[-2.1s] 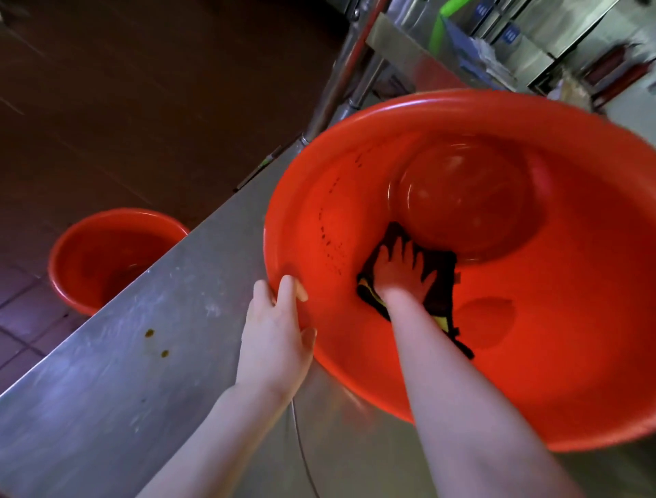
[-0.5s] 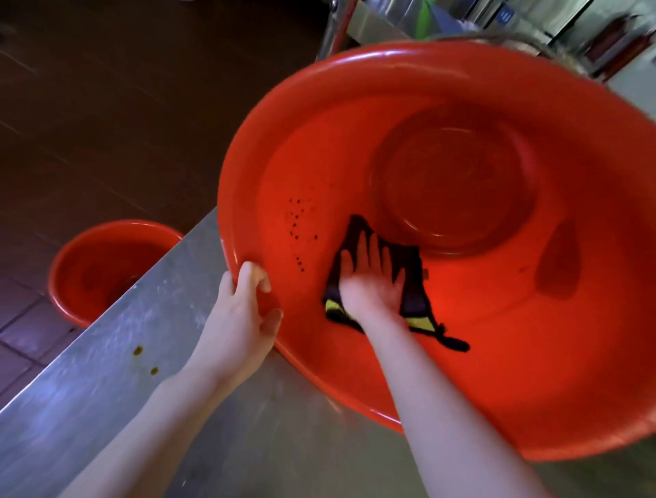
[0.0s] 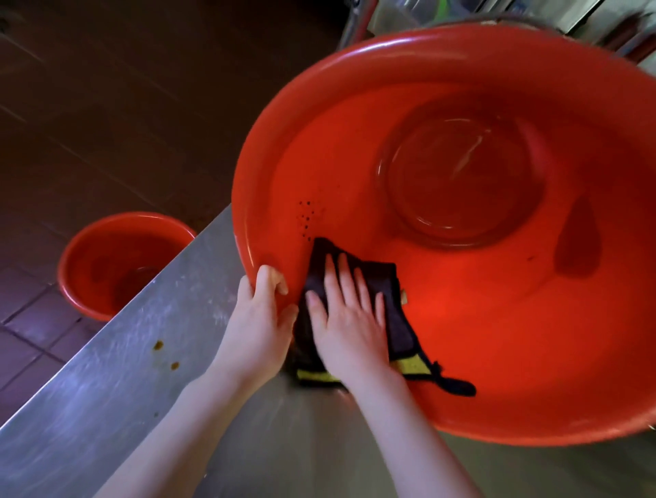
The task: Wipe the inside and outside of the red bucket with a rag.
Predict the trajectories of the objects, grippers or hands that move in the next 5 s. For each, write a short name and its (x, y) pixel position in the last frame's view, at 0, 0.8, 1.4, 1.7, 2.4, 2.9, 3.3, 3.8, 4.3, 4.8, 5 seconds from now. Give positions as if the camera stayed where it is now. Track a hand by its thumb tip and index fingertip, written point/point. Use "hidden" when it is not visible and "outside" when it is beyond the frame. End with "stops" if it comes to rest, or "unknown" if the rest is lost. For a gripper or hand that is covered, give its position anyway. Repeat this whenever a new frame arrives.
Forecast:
large red bucket with wire handle: (461, 231) (483, 281) (486, 249) (475, 266) (456, 206) (460, 206) (461, 241) (437, 222) (428, 223) (412, 198) (404, 195)
dark gray and yellow rag: (355, 318) (389, 351) (394, 303) (375, 348) (377, 306) (388, 250) (369, 316) (364, 262) (375, 250) (332, 336) (346, 269)
left hand: (288, 307)/(283, 293) (292, 324)/(296, 312) (322, 338)/(308, 331) (277, 318)/(287, 309) (315, 330)/(310, 316) (301, 330)/(305, 278) (287, 320)/(281, 268) (296, 330)/(275, 283) (265, 295)/(244, 231) (231, 298)/(221, 278) (242, 313)/(227, 293)
right hand: (312, 294)/(332, 256) (346, 314)/(372, 283) (358, 274)/(378, 250) (332, 321)/(351, 283) (335, 288)/(350, 255) (358, 221)/(372, 207) (325, 295)/(341, 260) (329, 241)/(345, 217) (341, 225)/(357, 205) (278, 313)/(297, 272) (306, 243)/(323, 221)

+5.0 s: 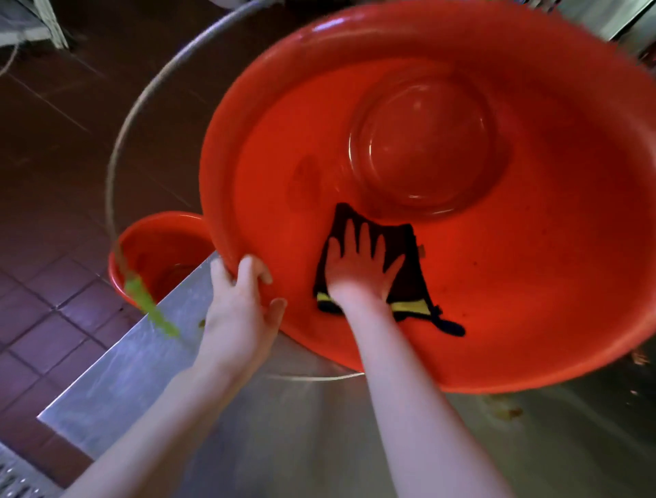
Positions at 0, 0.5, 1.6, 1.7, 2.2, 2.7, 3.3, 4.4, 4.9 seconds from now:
large red bucket with wire handle: (433, 195) (472, 281) (540, 306) (549, 352) (520, 308) (542, 238) (540, 143) (519, 108) (520, 102)
dark gray and yellow rag: (373, 267) (355, 307) (433, 386) (382, 383) (391, 355) (479, 171) (374, 180) (442, 195) (346, 198)
left hand: (277, 299)/(266, 279) (282, 323)/(277, 300) (288, 168)/(329, 118) (302, 136)/(356, 92) (307, 112)/(351, 65) (356, 76)/(414, 16) outside outside outside
right hand: (336, 241)/(352, 221) (313, 283)/(341, 248) (390, 360)/(400, 334) (342, 344)/(356, 319) (362, 317)/(351, 315) (518, 184)/(517, 170) (377, 221)/(366, 186) (443, 200)/(444, 171) (354, 195)/(348, 205)

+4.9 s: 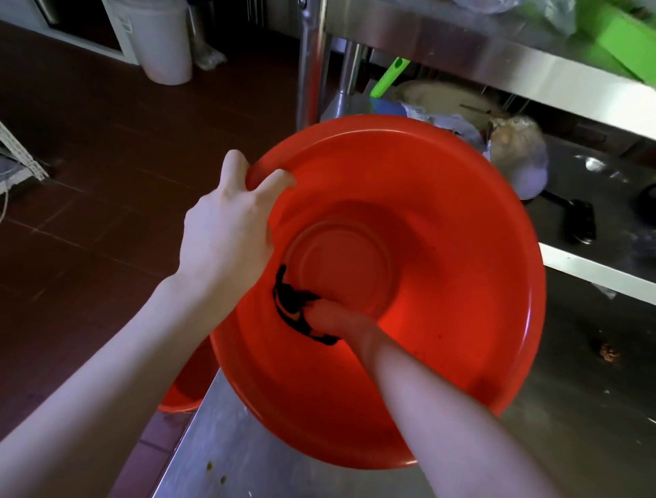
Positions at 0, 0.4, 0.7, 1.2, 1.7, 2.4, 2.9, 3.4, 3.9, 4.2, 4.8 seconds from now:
large red bucket with wire handle: (375, 287) (371, 285) (370, 287) (381, 289) (393, 299) (395, 300) (387, 298) (390, 300) (390, 295) (397, 294) (389, 295)
dark gray and yellow rag: (300, 310) (337, 311) (366, 312) (372, 307) (298, 285) (380, 277) (322, 278) (370, 293) (351, 250) (340, 250) (358, 249)
left hand: (254, 219)/(284, 177) (245, 223)/(276, 180) (245, 234)/(269, 193) (252, 238)/(278, 196) (265, 243)/(296, 198) (270, 236)/(303, 197) (258, 240)/(281, 202) (267, 236)/(292, 199) (260, 240)/(285, 202) (264, 242)/(296, 205) (255, 246)/(276, 207)

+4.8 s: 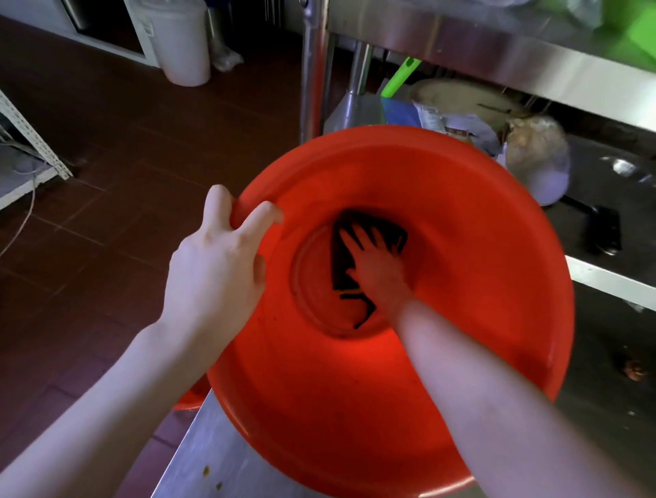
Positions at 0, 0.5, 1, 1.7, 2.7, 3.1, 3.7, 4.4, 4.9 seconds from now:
large red bucket with wire handle: (387, 308) (400, 321) (386, 322) (329, 306) (298, 364) (271, 464) (232, 450) outside outside
dark gray and yellow rag: (364, 255) (349, 322) (352, 341) (499, 444) outside outside outside outside outside
left hand: (250, 253)/(272, 214) (259, 266)/(288, 226) (244, 289)/(266, 237) (299, 351)/(253, 310) (167, 432)/(185, 372) outside/(336, 479) (127, 490)/(177, 476) outside outside/(231, 453)
right hand: (349, 271)/(343, 229) (343, 333)/(337, 305) (361, 331)/(336, 318) (545, 406)/(520, 365) outside/(519, 482) outside outside outside outside

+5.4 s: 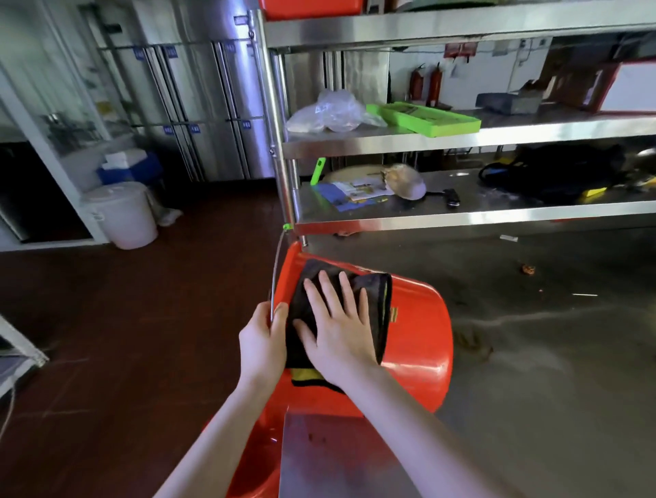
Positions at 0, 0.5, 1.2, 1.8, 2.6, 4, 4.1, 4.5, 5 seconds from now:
large red bucket with wire handle: (354, 337) (355, 327) (353, 331) (351, 336) (347, 332) (337, 336) (332, 334) (340, 337) (333, 325)
dark gray and yellow rag: (338, 323) (428, 324) (421, 320) (332, 314) (350, 302) (327, 310) (365, 308) (322, 307) (388, 301)
left hand: (280, 305)/(285, 325) (287, 295)/(286, 284) (282, 325)/(278, 309) (289, 262)/(263, 232) (286, 282)/(268, 246) (265, 300)/(251, 262) (267, 308)/(247, 264) (266, 312)/(247, 270) (274, 320)/(254, 279)
right hand: (298, 321)/(310, 282) (404, 295)/(412, 278) (396, 283)/(402, 271) (293, 303)/(295, 274) (316, 283)/(318, 264) (296, 297)/(299, 274) (337, 287)/(342, 270) (282, 292)/(289, 274) (353, 279)/(357, 265)

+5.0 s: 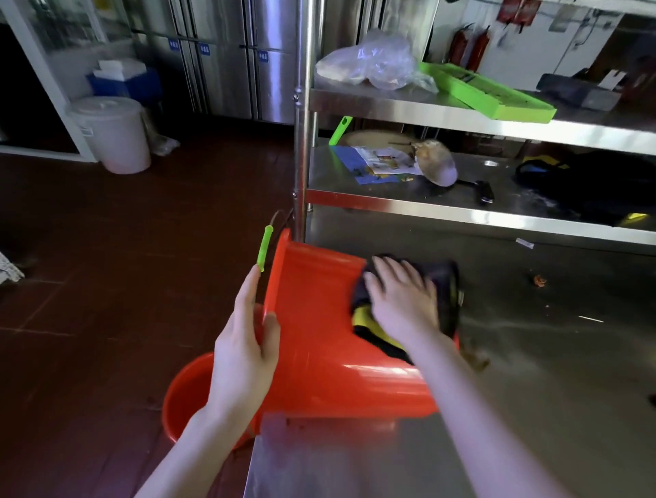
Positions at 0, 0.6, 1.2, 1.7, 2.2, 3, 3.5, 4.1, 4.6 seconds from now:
large red bucket with wire handle: (343, 334) (354, 339) (356, 315) (355, 317) (354, 323) (375, 340) (386, 339) (386, 333) (376, 340)
dark gray and yellow rag: (404, 306) (415, 308) (375, 292) (418, 294) (407, 294) (379, 322) (391, 302) (401, 301) (430, 307)
left hand: (273, 314)/(257, 264) (283, 304)/(228, 237) (282, 287)/(273, 239) (281, 301)/(277, 254) (283, 323)/(276, 276) (318, 245)/(291, 217) (321, 288)/(313, 249) (313, 334)/(303, 289) (300, 379)/(287, 328)
right hand: (370, 274)/(374, 256) (386, 277)/(392, 261) (322, 286)/(327, 255) (398, 261)/(403, 250) (370, 264)/(372, 248) (323, 316)/(327, 277) (341, 277)/(340, 251) (358, 274)/(361, 253) (403, 269)/(404, 261)

